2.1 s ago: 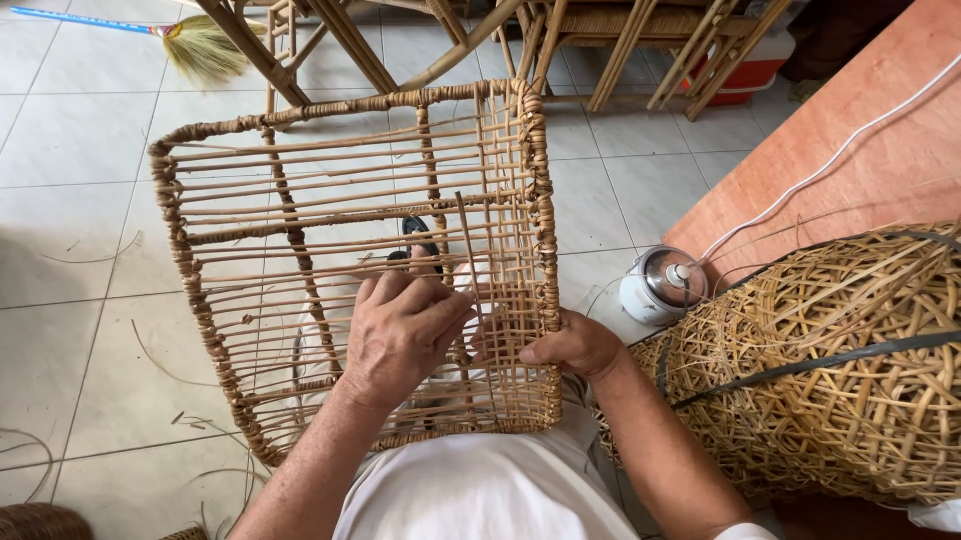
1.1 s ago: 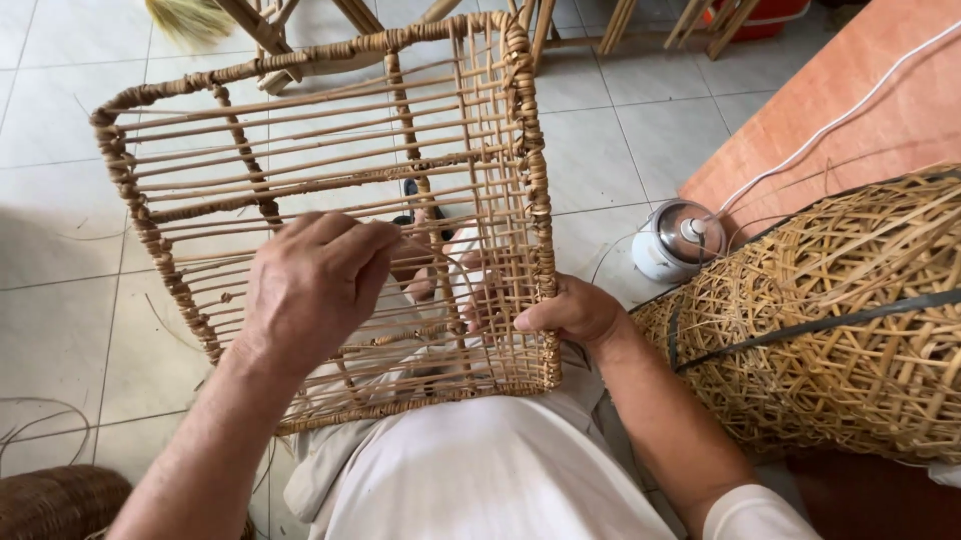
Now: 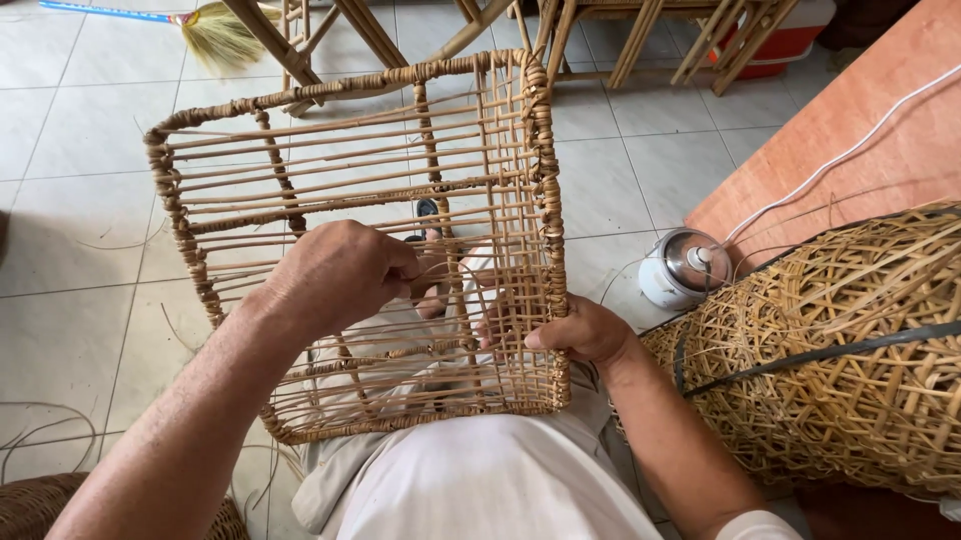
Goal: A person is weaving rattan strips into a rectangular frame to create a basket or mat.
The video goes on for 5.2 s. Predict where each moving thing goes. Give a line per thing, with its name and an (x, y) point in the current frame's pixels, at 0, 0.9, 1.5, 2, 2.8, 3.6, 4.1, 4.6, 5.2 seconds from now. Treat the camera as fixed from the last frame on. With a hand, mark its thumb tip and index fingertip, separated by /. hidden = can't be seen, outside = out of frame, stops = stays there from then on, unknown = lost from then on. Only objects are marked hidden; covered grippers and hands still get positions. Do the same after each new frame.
thin rattan strip: (458, 252) (462, 266) (475, 270) (474, 282) (470, 295) (476, 267) (485, 259) (481, 260) (464, 247)
left hand: (405, 286)/(408, 285) (409, 284)/(405, 271) (440, 266)/(438, 271) (459, 266)/(463, 278) (428, 295)/(443, 301) (432, 272)/(445, 267) (438, 282)/(450, 272) (475, 238)/(466, 244) (462, 274)/(440, 230)
right hand: (541, 355)/(516, 330) (549, 348)/(521, 323) (556, 341)/(528, 314) (558, 333)/(527, 306) (554, 337)/(524, 309) (558, 334)/(527, 306) (563, 333)/(531, 303) (549, 317)/(507, 284) (552, 333)/(507, 299)

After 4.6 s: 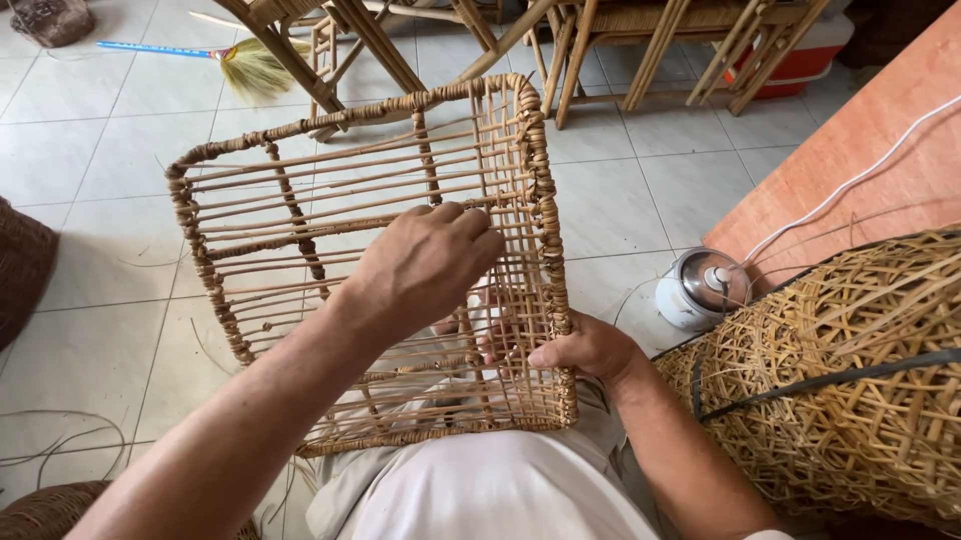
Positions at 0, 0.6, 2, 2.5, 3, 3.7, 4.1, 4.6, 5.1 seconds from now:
rectangular rattan basket frame: (387, 258) (389, 262) (370, 271) (368, 266) (376, 269) (386, 268) (390, 269) (384, 279) (393, 269)
thin rattan strip: (490, 278) (472, 265) (487, 271) (468, 283) (461, 291) (470, 303) (460, 305) (452, 282) (451, 258)
left hand: (483, 257)/(475, 263) (470, 291)/(449, 249) (487, 268)/(471, 262) (423, 307)/(432, 294) (426, 307)/(408, 311) (430, 308)/(417, 302) (417, 290)/(424, 290) (394, 289)/(389, 304) (420, 263)/(406, 269)
right hand: (557, 334)/(517, 301) (559, 350)/(515, 316) (537, 325)/(493, 310) (537, 332)/(477, 298) (534, 329)/(492, 301) (527, 349)/(460, 300) (526, 331)/(485, 303) (533, 350)/(463, 304) (512, 302)/(477, 281)

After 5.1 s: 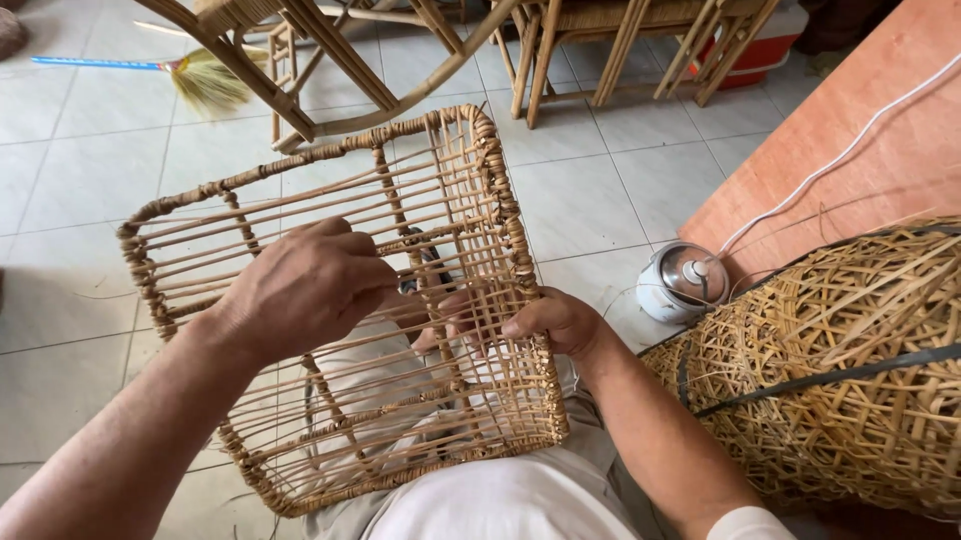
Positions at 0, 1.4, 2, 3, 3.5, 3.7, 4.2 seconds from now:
rectangular rattan basket frame: (360, 307) (339, 343) (326, 326) (307, 350) (307, 349) (314, 351) (306, 348)
thin rattan strip: (423, 285) (420, 261) (401, 258) (373, 268) (374, 270) (378, 270) (360, 278)
left hand: (391, 293)/(376, 299) (422, 253)/(412, 241) (400, 246)/(389, 239) (371, 256)/(363, 253) (373, 256)/(364, 256) (375, 256)/(365, 256) (342, 257)/(339, 240)
right hand: (490, 333)/(452, 311) (497, 323)/(468, 301) (461, 314)/(471, 257) (405, 339)/(437, 257) (413, 334)/(435, 259) (412, 338)/(435, 261) (402, 331)/(432, 264)

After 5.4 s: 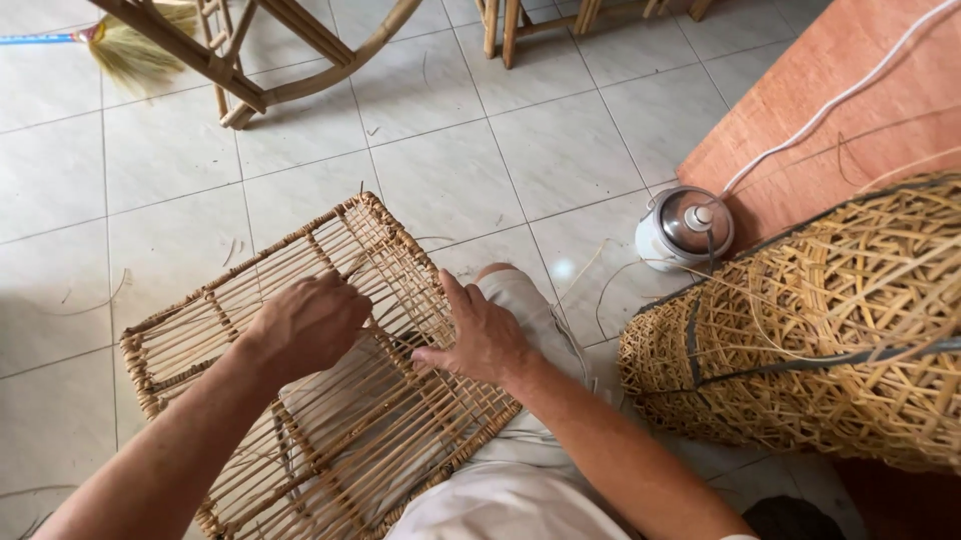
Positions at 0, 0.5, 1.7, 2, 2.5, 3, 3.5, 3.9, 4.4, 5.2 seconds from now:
rectangular rattan basket frame: (318, 378) (320, 389) (319, 393) (319, 396) (323, 396) (326, 399) stops
thin rattan strip: (378, 318) (382, 334) (378, 304) (364, 319) (364, 340) (371, 374) (387, 372) (383, 377) (389, 376) (407, 359)
left hand: (343, 330)/(345, 331) (358, 337)/(364, 342) (366, 302)/(354, 301) (353, 317)/(342, 317) (357, 356)/(356, 352) (373, 361)/(369, 356) (398, 359)/(387, 337) (387, 366)/(380, 340) (388, 356)/(381, 334) (388, 347)/(382, 337)
right hand: (415, 357)/(441, 271) (407, 367)/(439, 274) (412, 348)/(420, 283) (375, 332)/(368, 323) (377, 335)/(376, 330) (377, 337)/(373, 335) (385, 336)/(378, 332) (392, 335)/(384, 334) (382, 336)/(382, 339) (390, 339)/(380, 338)

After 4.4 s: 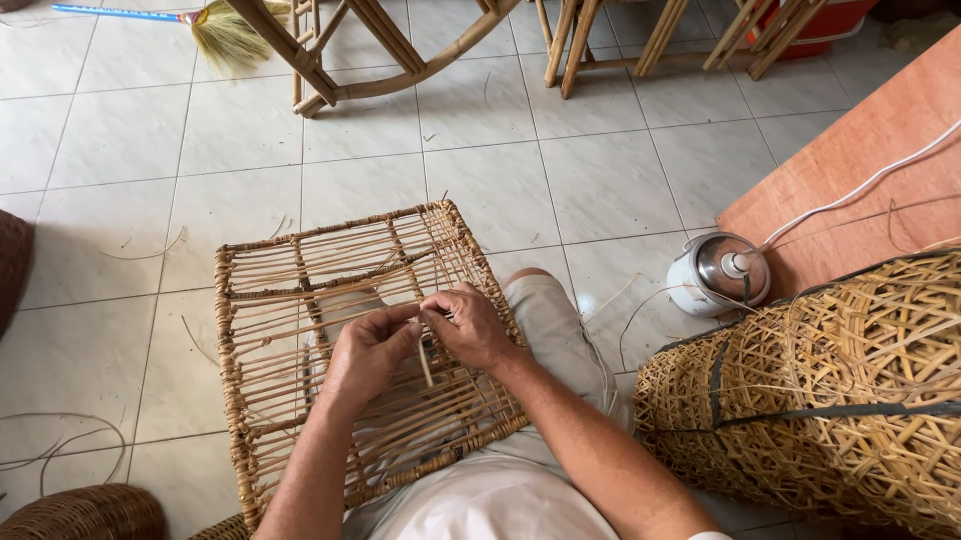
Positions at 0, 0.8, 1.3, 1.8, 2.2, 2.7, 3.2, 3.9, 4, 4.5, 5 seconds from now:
thin rattan strip: (422, 349) (441, 338) (414, 310) (418, 315) (411, 321) (439, 322) (442, 341) (438, 353) stops
left hand: (425, 330)/(421, 310) (425, 323)/(421, 313) (427, 321)/(420, 300) (414, 324)/(414, 317) (414, 332)/(414, 310) (432, 319)/(430, 319) (428, 335)/(429, 331) (425, 335)/(417, 321) (425, 334)/(415, 321) (426, 332)/(420, 326) (424, 335)/(423, 321)

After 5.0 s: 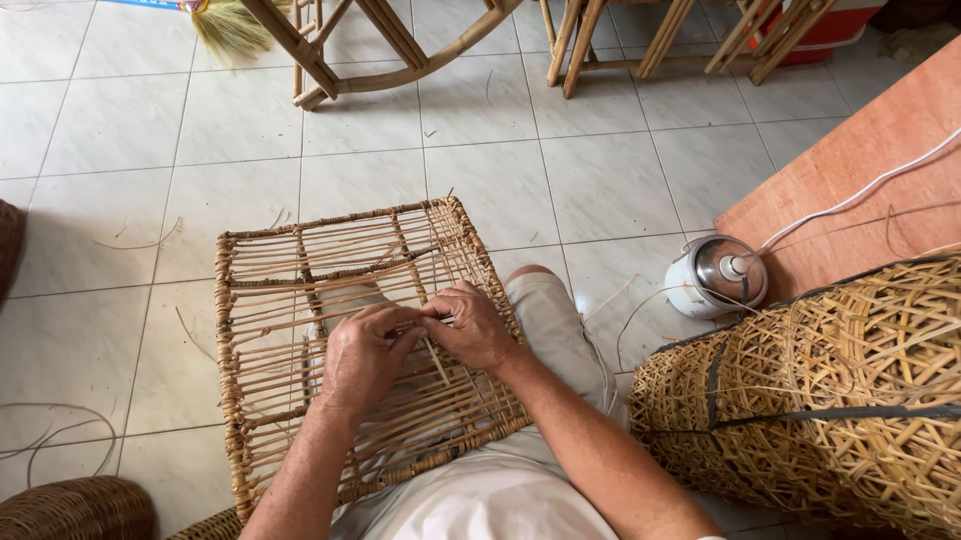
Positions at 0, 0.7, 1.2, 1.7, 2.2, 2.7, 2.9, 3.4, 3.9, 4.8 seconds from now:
thin rattan strip: (434, 351) (433, 352) (438, 349) (437, 348) (432, 349) (438, 351) (434, 352) (427, 355) (425, 356) (399, 318)
left hand: (424, 330)/(423, 316) (419, 333)/(410, 331) (426, 337)/(416, 320) (426, 338)/(417, 320) (422, 330)/(417, 317) (420, 325)/(418, 317) (419, 325)/(420, 316) (413, 327)/(414, 318) (410, 328)/(404, 325) (399, 332)/(398, 303)

